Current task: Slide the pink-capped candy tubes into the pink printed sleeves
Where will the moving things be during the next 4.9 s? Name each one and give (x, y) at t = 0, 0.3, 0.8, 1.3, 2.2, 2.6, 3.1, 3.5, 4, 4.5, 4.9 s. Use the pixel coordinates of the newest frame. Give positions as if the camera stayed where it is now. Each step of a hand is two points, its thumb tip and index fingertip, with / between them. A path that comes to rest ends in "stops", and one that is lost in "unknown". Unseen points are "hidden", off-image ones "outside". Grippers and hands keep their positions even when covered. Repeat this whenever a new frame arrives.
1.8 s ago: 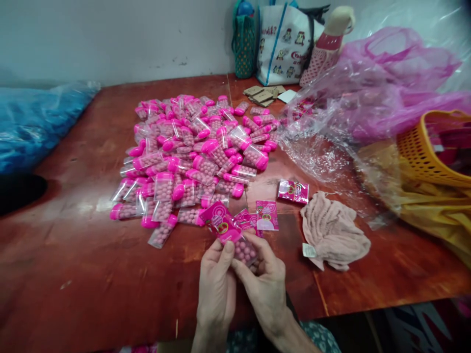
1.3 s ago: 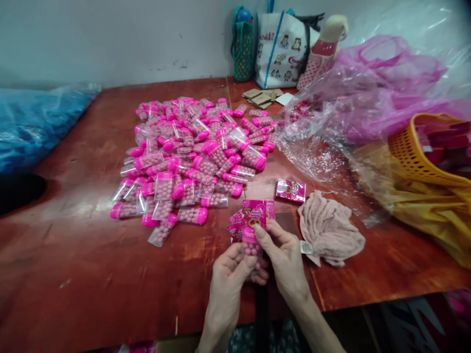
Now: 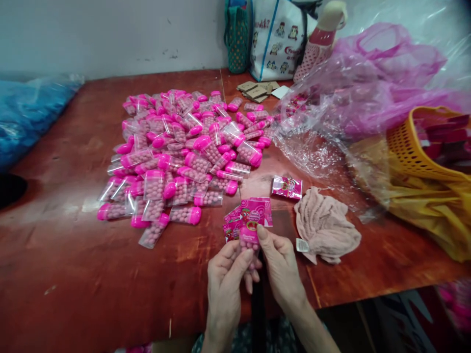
pink-capped candy tube: (249, 248) (240, 245) (247, 249) (239, 241) (242, 239) (239, 242) (239, 242) (239, 241) (240, 241) (239, 238) (235, 238)
pink printed sleeve: (252, 218) (243, 216) (252, 223) (242, 213) (239, 213) (236, 215) (236, 215) (235, 215) (235, 214) (236, 213) (233, 211)
left hand: (250, 250)/(255, 251) (243, 245)/(245, 245) (249, 250)/(252, 245) (241, 242)/(243, 244) (245, 239)/(247, 240) (240, 240)/(242, 238) (241, 242)/(242, 243) (241, 240)/(242, 240) (242, 238)/(242, 244) (240, 235)/(241, 244) (238, 235)/(238, 243)
right hand: (259, 233)/(251, 253) (250, 240)/(242, 254) (245, 238)/(238, 246) (249, 239)/(239, 255) (255, 234)/(246, 232) (254, 239)/(243, 236) (250, 242)/(246, 223) (253, 235)/(247, 239) (255, 233)/(247, 242) (252, 233)/(248, 243) (252, 236)/(245, 246)

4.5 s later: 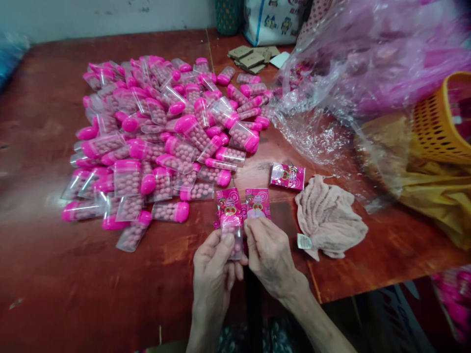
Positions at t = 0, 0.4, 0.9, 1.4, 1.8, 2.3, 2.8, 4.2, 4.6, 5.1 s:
pink-capped candy tube: (233, 238) (227, 240) (232, 244) (233, 242) (229, 245) (219, 240) (224, 247) (225, 249) (216, 243) (228, 256)
pink printed sleeve: (229, 209) (225, 207) (227, 210) (228, 209) (227, 212) (214, 207) (218, 212) (224, 213) (210, 211) (222, 220)
left hand: (234, 236)/(235, 245) (231, 237)/(232, 244) (233, 240)/(237, 248) (235, 238)/(240, 251) (230, 240)/(234, 255) (222, 237)/(228, 249) (224, 242)/(228, 256) (224, 244)/(228, 271) (219, 241)/(222, 260) (237, 260)/(233, 260)
right hand: (248, 232)/(243, 243) (248, 236)/(239, 248) (250, 234)/(242, 250) (247, 237)/(244, 246) (246, 238)/(244, 249) (238, 247)/(237, 262) (241, 240)/(237, 253) (239, 238)/(239, 250) (232, 249)/(233, 260) (224, 231)/(223, 245)

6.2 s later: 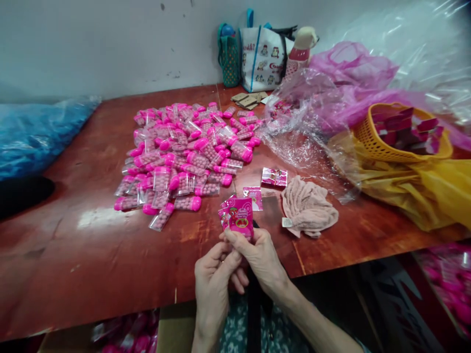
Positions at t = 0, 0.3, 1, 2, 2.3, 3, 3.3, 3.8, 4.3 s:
pink-capped candy tube: (238, 245) (235, 244) (239, 243) (236, 234) (242, 233) (250, 230) (240, 234) (238, 239) (235, 234)
pink printed sleeve: (241, 219) (235, 214) (244, 216) (236, 208) (241, 207) (246, 205) (227, 212) (230, 211) (224, 210)
left hand: (239, 249)/(243, 252) (237, 247)/(239, 248) (241, 249)/(243, 254) (236, 240)/(239, 243) (233, 242)/(233, 241) (238, 239)/(243, 235) (242, 232)/(241, 225) (237, 232)/(237, 232) (234, 228)/(235, 228)
right hand: (231, 232)/(228, 247) (248, 223)/(240, 243) (238, 225)/(231, 234) (241, 235)/(229, 244) (250, 234)/(237, 232) (255, 236)/(246, 235) (250, 235)/(240, 232) (253, 235)/(241, 226) (254, 231)/(242, 234)

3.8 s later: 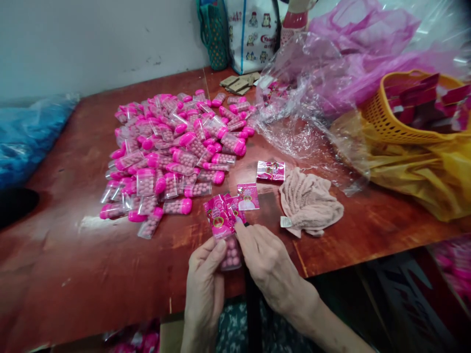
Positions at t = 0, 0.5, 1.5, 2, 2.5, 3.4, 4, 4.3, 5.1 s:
pink-capped candy tube: (229, 249) (226, 242) (221, 244) (221, 241) (225, 238) (222, 240) (233, 246) (236, 238) (233, 237)
pink printed sleeve: (219, 218) (213, 215) (217, 217) (218, 215) (221, 213) (220, 215) (234, 224) (244, 214) (236, 211)
left hand: (227, 242)/(228, 241) (224, 237)/(227, 235) (222, 235)/(227, 245) (221, 235)/(227, 245) (231, 236)/(235, 243) (233, 239)/(232, 244) (244, 253)/(241, 263) (246, 245)/(248, 248) (238, 243)/(244, 247)
right hand: (245, 244)/(233, 232) (247, 237)/(234, 241) (236, 236)/(234, 243) (237, 234)/(235, 242) (241, 232)/(238, 239) (221, 227)/(225, 241) (221, 243)/(230, 249) (228, 226)/(233, 238) (233, 225)/(227, 239)

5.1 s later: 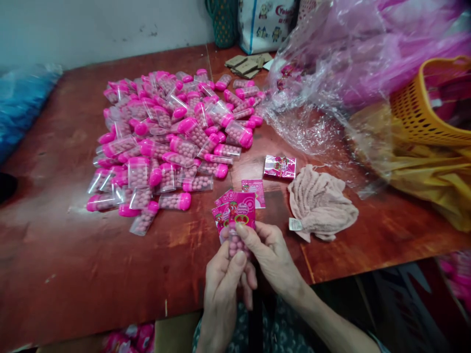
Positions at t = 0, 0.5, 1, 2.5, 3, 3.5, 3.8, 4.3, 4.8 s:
pink-capped candy tube: (238, 241) (246, 240) (244, 238) (255, 271) (242, 262) (240, 253) (229, 259) hidden hidden
pink printed sleeve: (242, 212) (252, 213) (246, 212) (240, 243) (230, 234) (230, 239) (219, 249) hidden hidden
left hand: (244, 248)/(250, 251) (252, 247)/(256, 263) (244, 250)/(251, 257) (257, 257)/(270, 255) (239, 246)/(252, 237) (236, 241)/(250, 230) (229, 252)/(233, 243) unknown
right hand: (239, 229)/(231, 243) (243, 218)/(234, 230) (243, 230)/(229, 231) (246, 285)/(239, 288) (240, 277)/(241, 296) (244, 263)/(248, 293) (232, 273)/(224, 279) (309, 218)/(308, 208) (341, 217)/(321, 208)

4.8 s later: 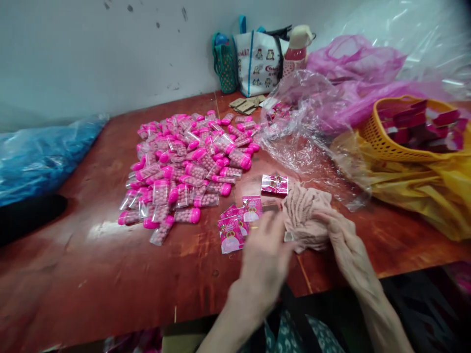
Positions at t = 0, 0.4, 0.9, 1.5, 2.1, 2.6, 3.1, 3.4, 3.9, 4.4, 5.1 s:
pink printed sleeve: (230, 235) (230, 235) (230, 235) (230, 233) (224, 226) (225, 223) (225, 233) (227, 233) (226, 232) (213, 249) (180, 248)
pink-capped candy tube: (207, 200) (207, 200) (207, 200) (223, 199) (220, 200) (220, 200) (220, 200) (220, 200) (220, 200) (220, 200) (226, 208)
left hand: (284, 245)/(282, 222) (312, 230)/(307, 232) (147, 192)/(137, 186) (163, 197)/(159, 194) (216, 233)/(210, 223) (228, 226)/(228, 221) (230, 234)/(227, 228) (229, 235)/(227, 227) (223, 241)/(214, 230) (204, 238)/(204, 237) (165, 240)/(168, 237)
right hand: (326, 225)/(312, 219) (324, 219)/(319, 218) (234, 238)/(233, 235) (233, 235)/(230, 236) (239, 231)/(227, 228) (231, 235)/(233, 227) (235, 237)/(236, 251) (235, 241)/(234, 239) (234, 236)/(237, 256) (221, 246)/(224, 255) (221, 213)/(226, 208)

